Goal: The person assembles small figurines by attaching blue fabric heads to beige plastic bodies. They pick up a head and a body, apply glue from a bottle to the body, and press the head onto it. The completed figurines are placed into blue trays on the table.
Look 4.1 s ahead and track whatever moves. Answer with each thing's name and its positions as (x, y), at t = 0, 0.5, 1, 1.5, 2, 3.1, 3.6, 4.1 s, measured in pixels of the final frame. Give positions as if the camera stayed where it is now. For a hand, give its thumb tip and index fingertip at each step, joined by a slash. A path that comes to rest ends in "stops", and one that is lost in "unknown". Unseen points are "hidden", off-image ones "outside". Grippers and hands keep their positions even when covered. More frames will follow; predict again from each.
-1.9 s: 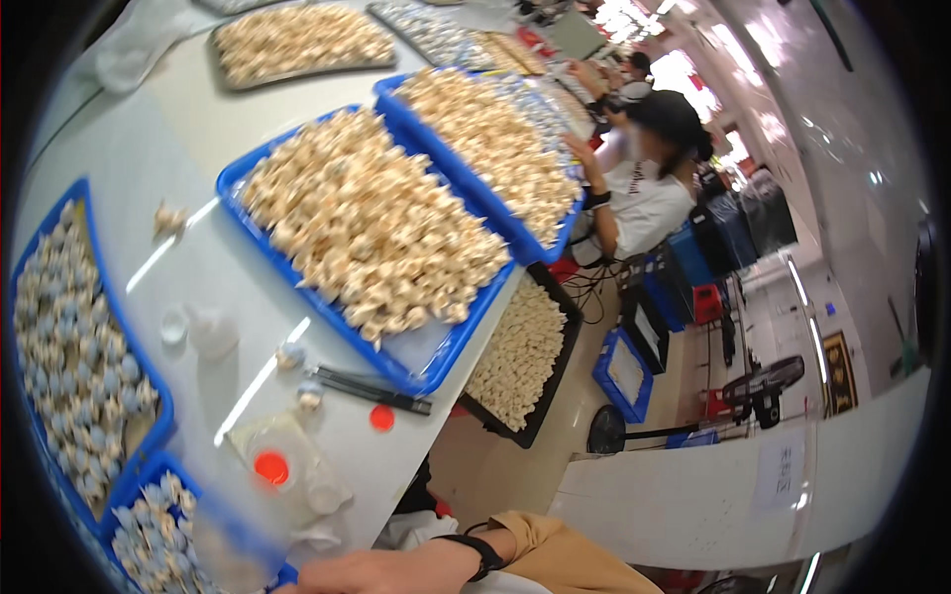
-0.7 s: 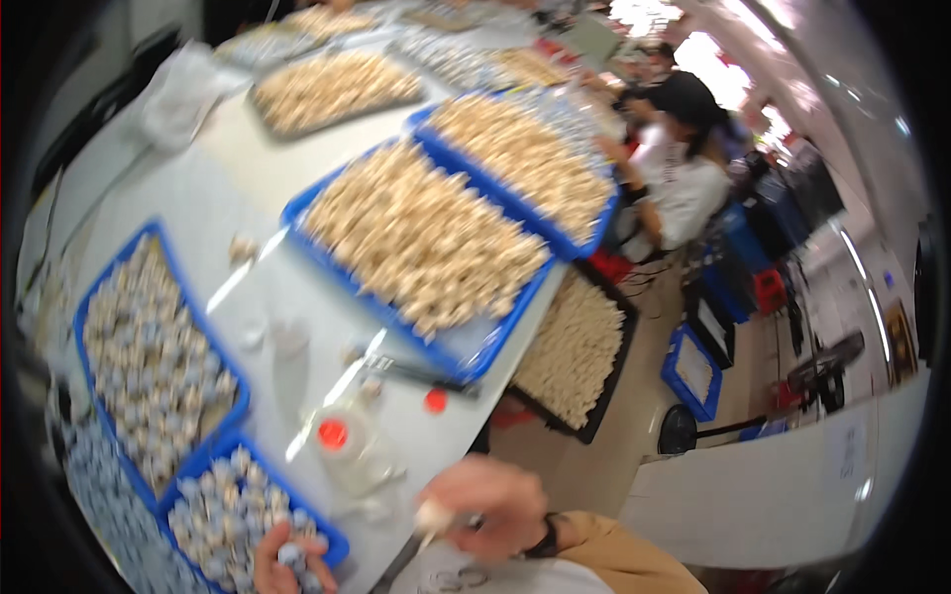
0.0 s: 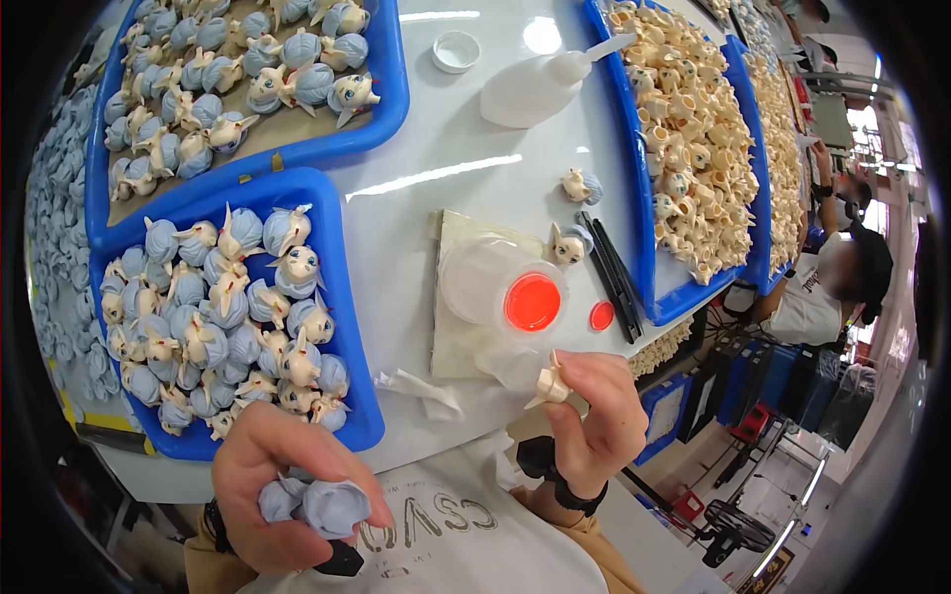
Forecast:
beige figurine head: (551, 385) (539, 381) (530, 379) (539, 381) (456, 509) hidden hidden hidden
beige figurine head: hidden hidden hidden hidden hidden hidden (680, 266) (497, 592)
bunch of blue hair pieces: (285, 497) (276, 489) (281, 490) (316, 484) (332, 486) (195, 424) (298, 502) (373, 546)
blue hair piece: (336, 506) (325, 510) (337, 510) (386, 494) (417, 489) hidden hidden hidden
left hand: (321, 536)/(311, 443) (319, 556)/(309, 448) (328, 555)/(324, 444) (374, 529)/(381, 452) (412, 523)/(398, 451) (186, 402)/(154, 303) (325, 524)/(356, 462) outside/(458, 551)
right hand: (542, 398)/(567, 368) (539, 399)/(553, 367) (542, 405)/(540, 360) (532, 400)/(558, 369) (442, 504)/(466, 494) (385, 503)/(358, 474) (676, 264)/(695, 255) outside

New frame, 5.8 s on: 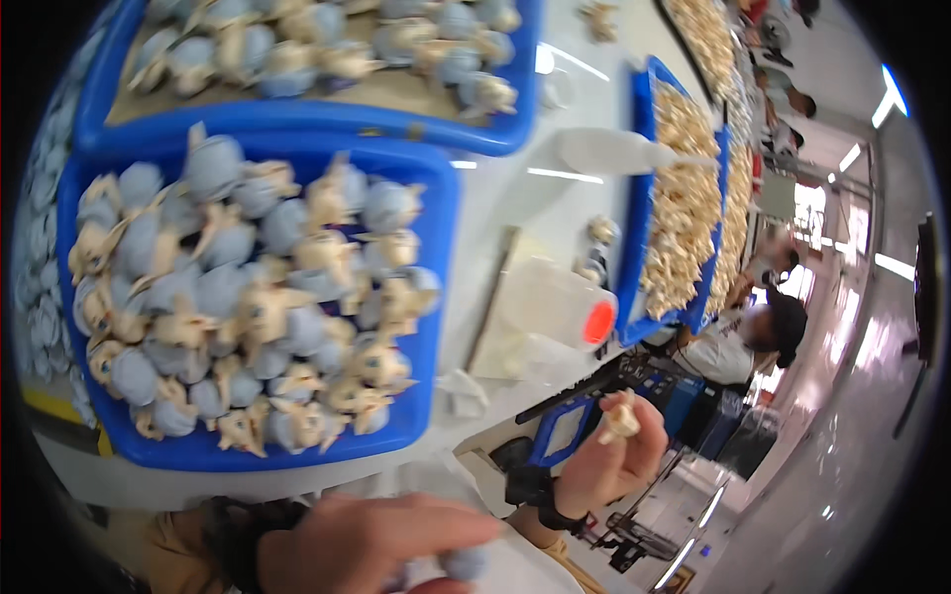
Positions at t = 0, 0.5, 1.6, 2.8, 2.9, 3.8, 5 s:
beige figurine head: (618, 422) (562, 388) (560, 387) (486, 499) (464, 495) hidden hidden
bunch of blue hair pieces: (398, 576) (425, 540) (371, 539) (402, 498) (383, 509) outside (454, 501)
blue hair piece: (464, 563) (435, 547) (434, 540) (458, 488) (440, 482) (318, 170) (318, 170)
left hand: outside/(503, 526) outside/(472, 499) (417, 581)/(440, 495) (461, 503)/(445, 464) (449, 501)/(427, 467) outside (502, 438)/(491, 446)
right hand: (617, 433)/(641, 409) (545, 395)/(580, 379) (551, 405)/(575, 379) (485, 479)/(508, 445) (461, 480)/(480, 442) (666, 343)/(685, 326) (617, 558)/(638, 507)

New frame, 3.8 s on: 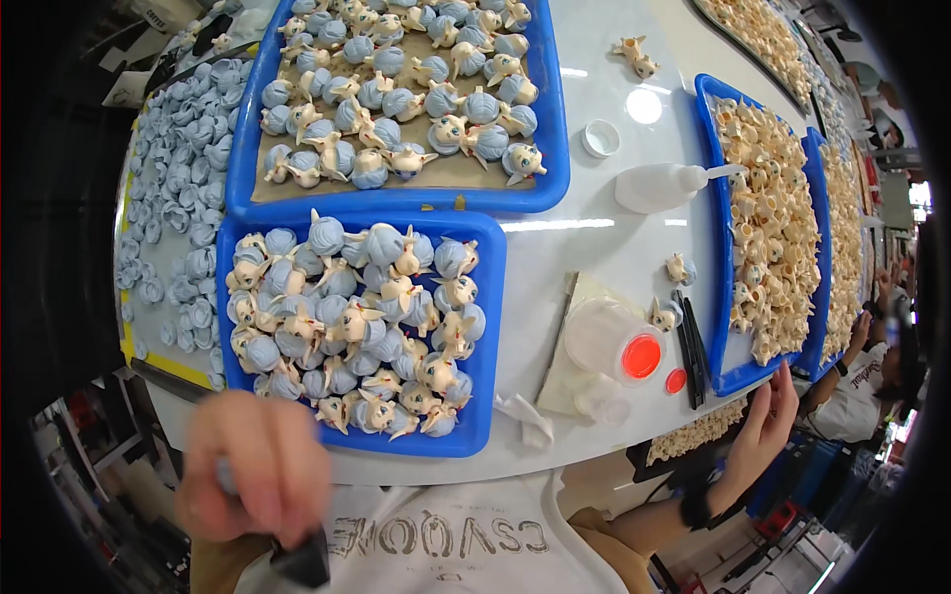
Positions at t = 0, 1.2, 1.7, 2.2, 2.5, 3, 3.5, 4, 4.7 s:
beige figurine head: hidden (634, 565) (556, 512) (545, 524) (551, 529) (533, 489) (536, 490) (530, 490) (520, 501)
bunch of blue hair pieces: (227, 477) (440, 471) (442, 468) (444, 465) (439, 477) (445, 475) (451, 474) (454, 473) (451, 481)
blue hair piece: hidden (480, 447) (493, 473) (490, 478) (473, 459) (497, 473) (508, 478) (504, 480) (498, 485)
left hand: (239, 483)/(280, 477) (473, 421)/(511, 455) (476, 466)/(543, 451) (488, 495)/(541, 448) (441, 417)/(520, 466) (479, 461)/(546, 435) (509, 498)/(545, 424) (502, 515)/(523, 447) (511, 527)/(525, 470)
right hand: (762, 386)/(785, 365) outside/(654, 557) (520, 546)/(564, 491) (508, 537)/(517, 533) (508, 546)/(547, 515) (507, 497)/(544, 504) (504, 509)/(558, 494) (523, 522)/(553, 500) (576, 561)/(582, 543)

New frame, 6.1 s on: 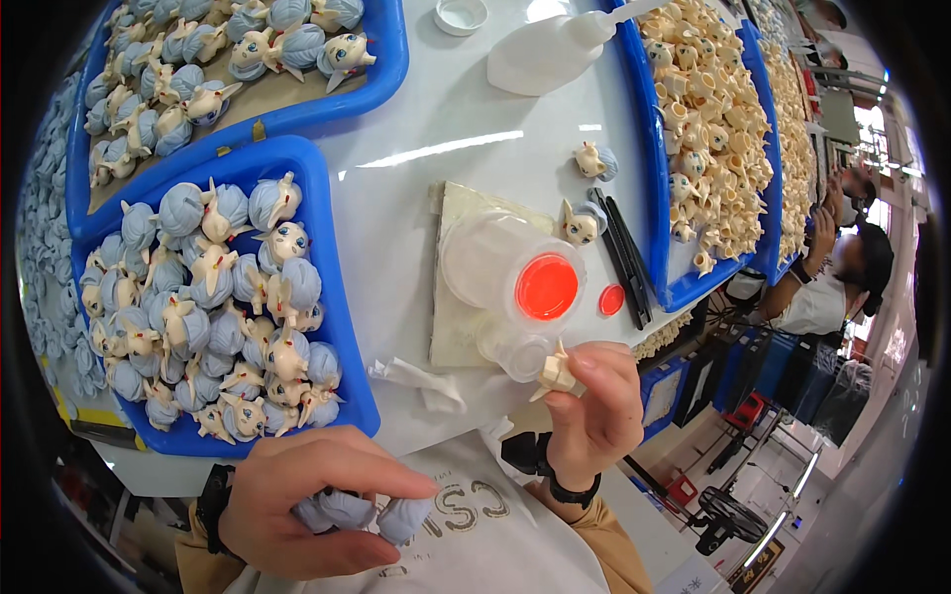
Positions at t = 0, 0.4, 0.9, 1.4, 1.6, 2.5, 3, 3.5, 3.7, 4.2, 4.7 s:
beige figurine head: (557, 373) (550, 370) (544, 367) (553, 372) (564, 386) (438, 520) (187, 322) (233, 255) (255, 229) stops
beige figurine head: hidden hidden hidden hidden hidden hidden hidden (696, 253) (729, 266) (452, 483) (479, 526)
bunch of blue hair pieces: (334, 509) (337, 512) (339, 513) (328, 498) (326, 495) (335, 508) (188, 445) (292, 543) (323, 494) (344, 494) (334, 487)
blue hair piece: (404, 515) (409, 521) (410, 521) (407, 501) (403, 501) (412, 519) (208, 345) hidden hidden hidden hidden
blue hair piece: hidden hidden hidden hidden hidden hidden hidden (314, 502) (384, 494) (395, 487) (384, 490)
left hand: (404, 556)/(415, 481) (408, 560)/(424, 485) (412, 562)/(429, 489) (400, 536)/(399, 461) (400, 534)/(402, 458) (417, 552)/(382, 509) (191, 454)/(212, 351) (285, 512)/(348, 482) (383, 530)/(414, 480) (394, 515)/(417, 458) (379, 507)/(415, 469)
right hand: (536, 390)/(577, 359) (527, 388)/(560, 360) (526, 391)/(540, 356) (529, 384)/(565, 365) (535, 405)/(584, 384) (401, 530)/(415, 485) (467, 529)/(568, 492) (693, 259)/(714, 238) (724, 277)/(746, 256) (429, 512)/(469, 491) (464, 545)/(528, 504)

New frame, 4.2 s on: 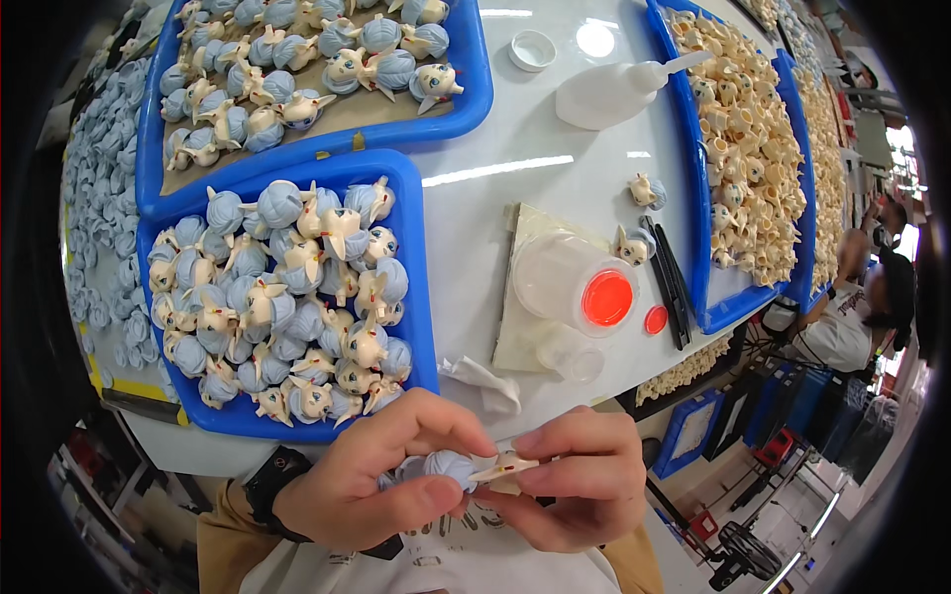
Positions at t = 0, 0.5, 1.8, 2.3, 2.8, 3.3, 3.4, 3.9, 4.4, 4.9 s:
beige figurine head: (502, 471) (524, 511) (495, 493) (614, 389) (595, 377) (589, 376) (588, 374) (593, 380) (598, 390) (496, 470)
bunch of blue hair pieces: (401, 475) (395, 466) (390, 482) (362, 431) (345, 438) (327, 446) (327, 445) (330, 441) (373, 462) (377, 462)
blue hair piece: (450, 471) (442, 472) (467, 487) (392, 442) (341, 457) (361, 449) (364, 449) (366, 446) (449, 472) (469, 466)
left hand: (448, 496)/(473, 446) (437, 485)/(471, 455) (455, 528)/(463, 469) (374, 467)/(405, 410) (280, 459)/(351, 398) (316, 470)/(369, 396) (320, 472)/(369, 395) (323, 472)/(374, 397) (433, 506)/(446, 427) (458, 501)/(463, 439)
right hand: (475, 501)/(520, 475) (507, 530)/(572, 489) (491, 500)/(500, 498) (600, 405)/(634, 375) (585, 399)/(608, 358) (580, 399)/(600, 353) (579, 396)/(602, 352) (579, 402)/(608, 369) (575, 408)/(614, 388) (491, 481)/(511, 464)

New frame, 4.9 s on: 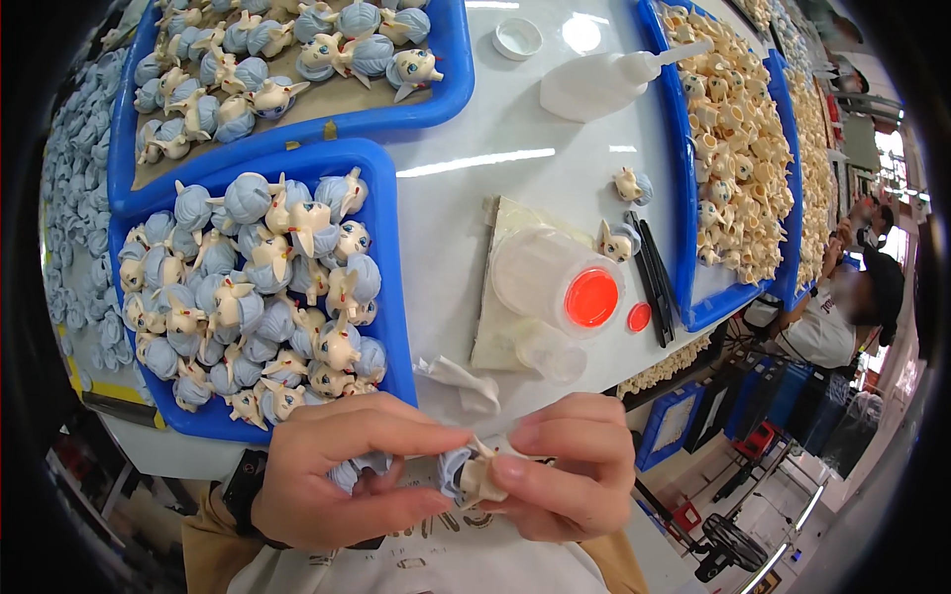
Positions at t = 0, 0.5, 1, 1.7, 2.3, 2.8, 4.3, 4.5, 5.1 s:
beige figurine head: (481, 477) (476, 489) (449, 524) hidden hidden hidden hidden hidden hidden
beige figurine head: hidden hidden hidden (709, 269) (704, 429) (618, 409) (582, 379) (585, 383) (563, 496)
bunch of blue hair pieces: (358, 469) (372, 480) (368, 484) (390, 440) (405, 484) (249, 425) (364, 476) (368, 469) (415, 468)
blue hair piece: (453, 472) (456, 484) (430, 516) hidden hidden hidden hidden hidden hidden
left hand: (443, 508)/(447, 445) (447, 509)/(429, 396) (435, 541)/(427, 467) (393, 475)/(441, 412) (416, 497)/(450, 417) (153, 389)/(242, 367) (357, 523)/(366, 422) (366, 500)/(385, 420) (432, 486)/(444, 432)
right hand: (476, 487)/(498, 472) (456, 479)/(467, 448) (468, 485)/(453, 471) (698, 280)/(713, 256) (719, 466)/(718, 400) (591, 428)/(637, 396) (559, 398)/(598, 366) (560, 397)/(605, 367) (536, 529)/(578, 465)

